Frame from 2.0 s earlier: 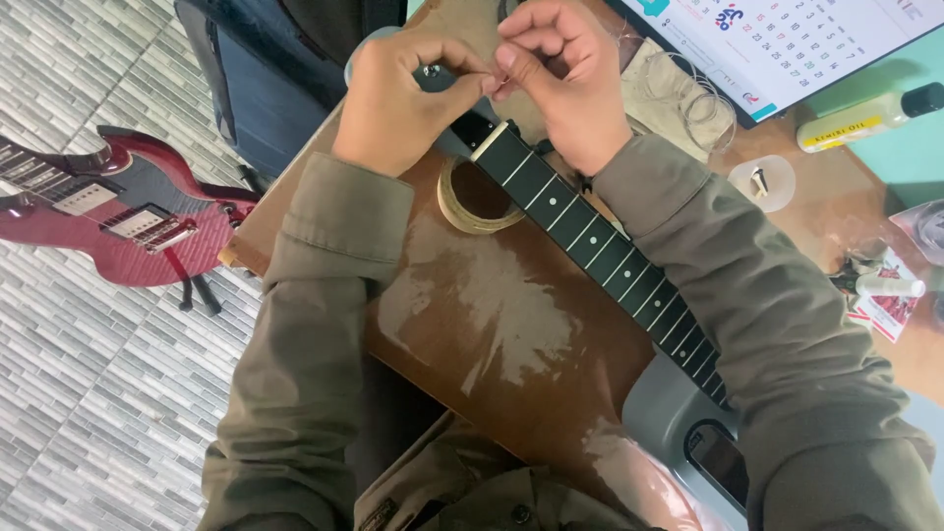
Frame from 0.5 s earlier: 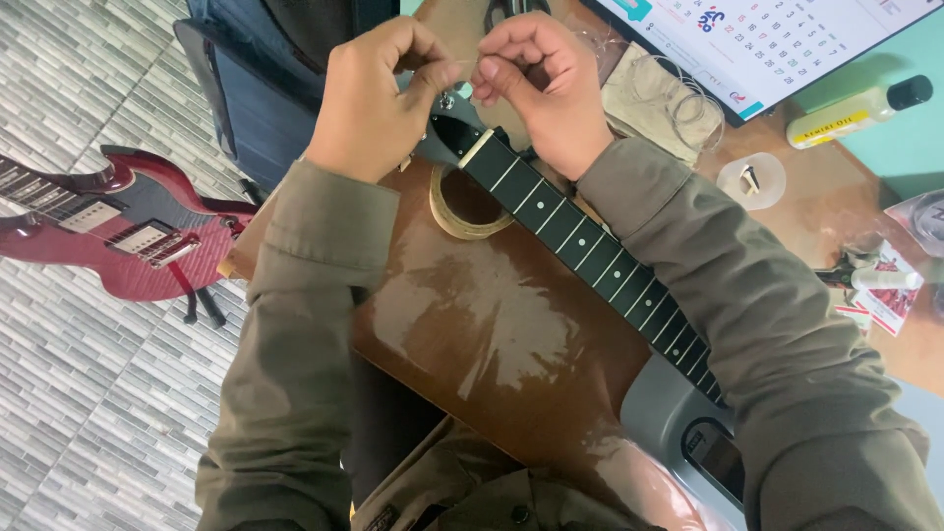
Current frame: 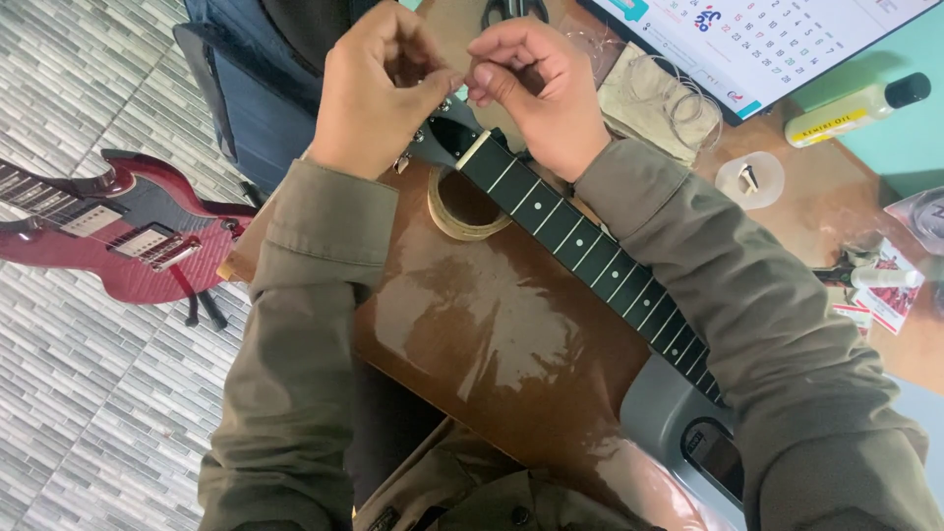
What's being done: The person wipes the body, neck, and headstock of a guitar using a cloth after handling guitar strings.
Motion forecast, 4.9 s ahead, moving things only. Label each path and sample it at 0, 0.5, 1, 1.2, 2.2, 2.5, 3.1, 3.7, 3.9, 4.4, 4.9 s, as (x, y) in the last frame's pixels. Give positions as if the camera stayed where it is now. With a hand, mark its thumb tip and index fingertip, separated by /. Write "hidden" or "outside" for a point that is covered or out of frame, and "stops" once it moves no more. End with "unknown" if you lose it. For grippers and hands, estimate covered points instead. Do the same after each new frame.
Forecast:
thin metal guitar string: (466, 77) (467, 66) (467, 87) (461, 89) (475, 56) (447, 68) (451, 83) (447, 71) (443, 69) (453, 68) (444, 64)
left hand: (455, 70)/(431, 64) (460, 60)/(451, 77) (476, 98)/(454, 97) (460, 89)/(427, 91) (462, 63)/(429, 79) (446, 54)/(446, 66) (454, 90)/(443, 70) (439, 76)/(423, 55) (436, 81)/(425, 74) (443, 89)/(445, 94) (430, 69)/(442, 52)
right hand: (479, 66)/(473, 53) (467, 75)/(461, 55) (467, 71)/(468, 49) (471, 69)/(468, 50) (490, 40)/(491, 54) (459, 78)/(454, 74) (464, 83)/(469, 93) (457, 63)/(450, 69) (457, 66)/(449, 59) (452, 63)/(452, 58) (462, 58)/(459, 49)

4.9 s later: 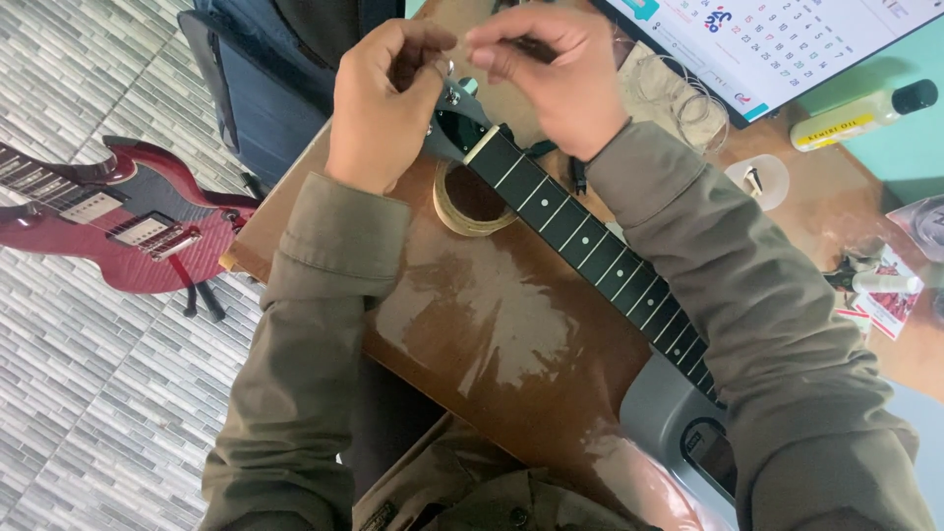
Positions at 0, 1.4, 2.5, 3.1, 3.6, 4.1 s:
thin metal guitar string: (454, 56) (461, 68) (455, 78) (440, 63) (460, 33) (453, 61)
left hand: (440, 61)/(453, 44) (431, 83)/(444, 77) (433, 75)/(446, 76) (395, 7)/(406, 13) (434, 60)/(420, 71) (433, 41)/(440, 35)
right hand: (472, 51)/(470, 41) (504, 47)/(493, 50) (453, 78)/(456, 46) (449, 87)/(443, 47) (475, 49)/(471, 48) (464, 54)/(468, 62)

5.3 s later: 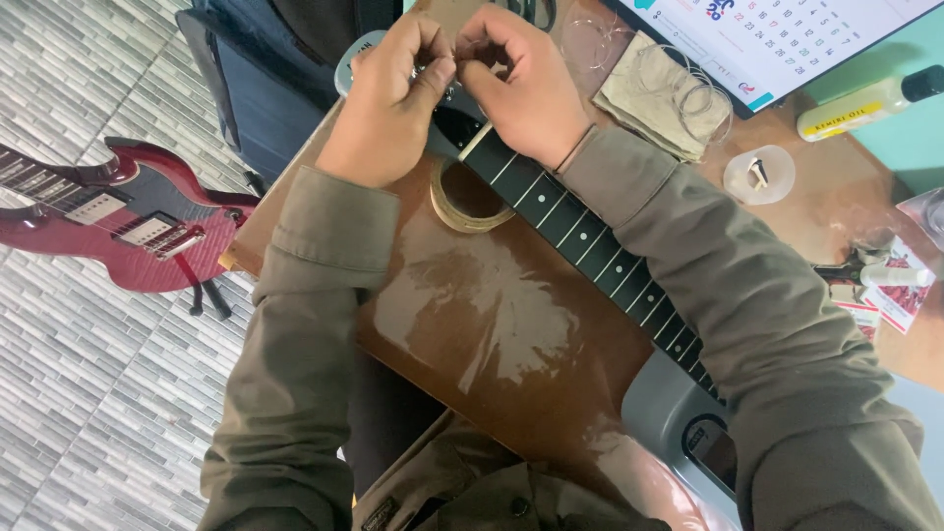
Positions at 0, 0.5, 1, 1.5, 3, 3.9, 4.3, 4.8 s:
thin metal guitar string: (454, 62) (456, 51) (458, 52) (443, 52) (434, 44) (424, 47) (415, 55) (429, 52)
left hand: (443, 63)/(435, 75) (447, 38)/(441, 32) (458, 30)/(446, 25) (438, 45)/(428, 13) (418, 36)/(415, 46) (405, 82)/(407, 83) (393, 13)/(393, 32) (412, 19)/(406, 51)
right hand: (467, 62)/(463, 62) (466, 71)/(466, 74) (455, 66)/(449, 61) (454, 55)/(446, 52) (447, 57)/(447, 61) (429, 46)/(434, 59) (420, 75)/(428, 85) (448, 45)/(448, 50)

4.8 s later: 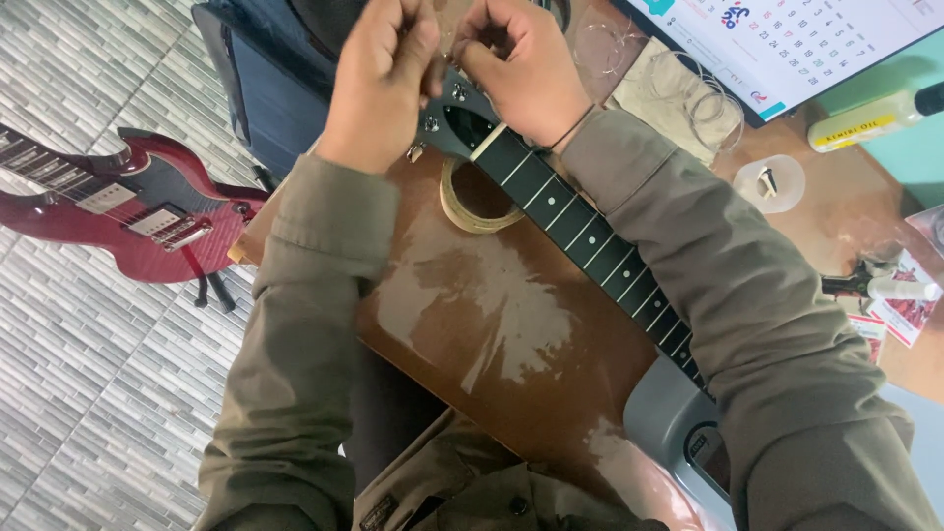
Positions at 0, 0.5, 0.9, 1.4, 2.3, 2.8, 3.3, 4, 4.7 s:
thin metal guitar string: (447, 53) (450, 27) (446, 31) (444, 58) (569, 207) (610, 246) (710, 198) outside outside
left hand: (432, 19)/(425, 51) (432, 22)/(448, 25) (427, 18)/(441, 27) (420, 33)/(418, 47) (445, 53)/(436, 63) (538, 152)/(548, 111) (696, 193)/(692, 202) (725, 167)/(734, 156) outside
right hand: (465, 46)/(465, 51) (464, 25)/(466, 38) (459, 36)/(458, 32) (447, 67)/(448, 65) (532, 113)/(511, 127) (610, 147)/(584, 159) (712, 191)/(696, 197) outside outside

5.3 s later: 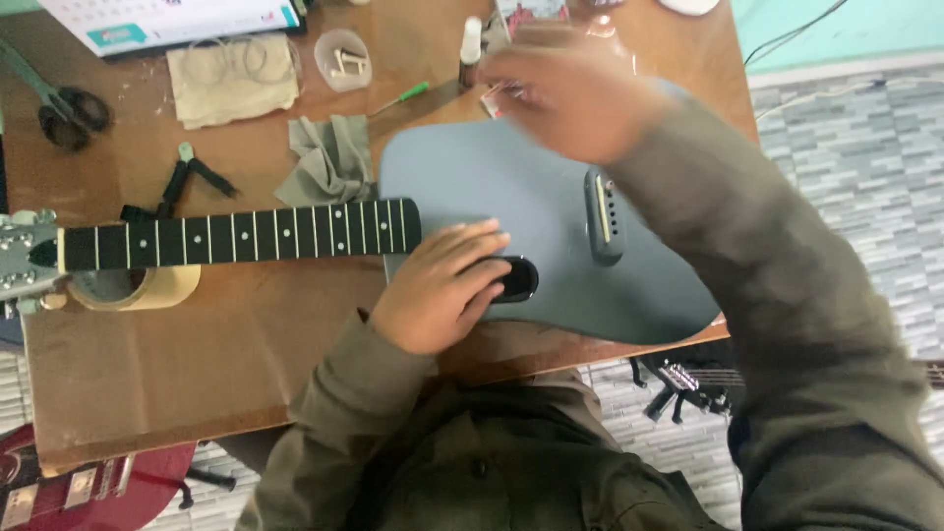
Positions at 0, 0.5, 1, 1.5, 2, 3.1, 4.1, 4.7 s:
thin metal guitar string: hidden hidden hidden (616, 181) (611, 181) (636, 177) (538, 194) (318, 52)
small green-handled pick tool: (401, 97) (471, 126) (544, 155) (622, 187) (617, 187) (643, 182) hidden hidden
left hand: (499, 284)/(506, 269) (470, 302)/(474, 296) (579, 289)/(571, 310) (598, 187)/(599, 182) (605, 173)/(601, 188) (615, 161)/(623, 174) (563, 181)/(579, 174) (311, 28)/(310, 42)
right hand: (500, 88)/(492, 85) (419, 91)/(399, 94) (643, 74)/(632, 79) (643, 198)/(634, 190) (636, 189)/(629, 195) (626, 181)/(629, 179) (566, 202)/(560, 203) (471, 106)/(467, 108)

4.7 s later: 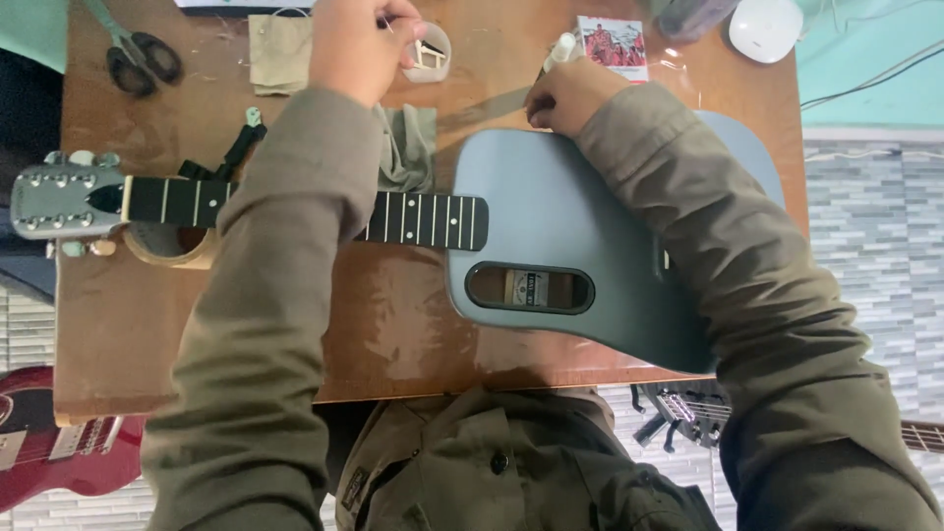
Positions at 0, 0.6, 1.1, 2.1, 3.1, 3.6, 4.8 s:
thin metal guitar string: (419, 44) (440, 36) (434, 153) (450, 210) (502, 321) (477, 320) (485, 373)
left hand: (417, 20)/(415, 34) outside/(426, 0) (454, 64)/(463, 74) (406, 245)/(399, 198) (488, 305)/(519, 315) (428, 337)/(445, 371) (468, 401)/(499, 392)
right hand: (541, 118)/(535, 120) (481, 55)/(484, 57) (469, 184)/(434, 191) (523, 222)/(511, 217) (514, 353)/(537, 348) (548, 310)/(529, 301) (509, 373)/(489, 368)

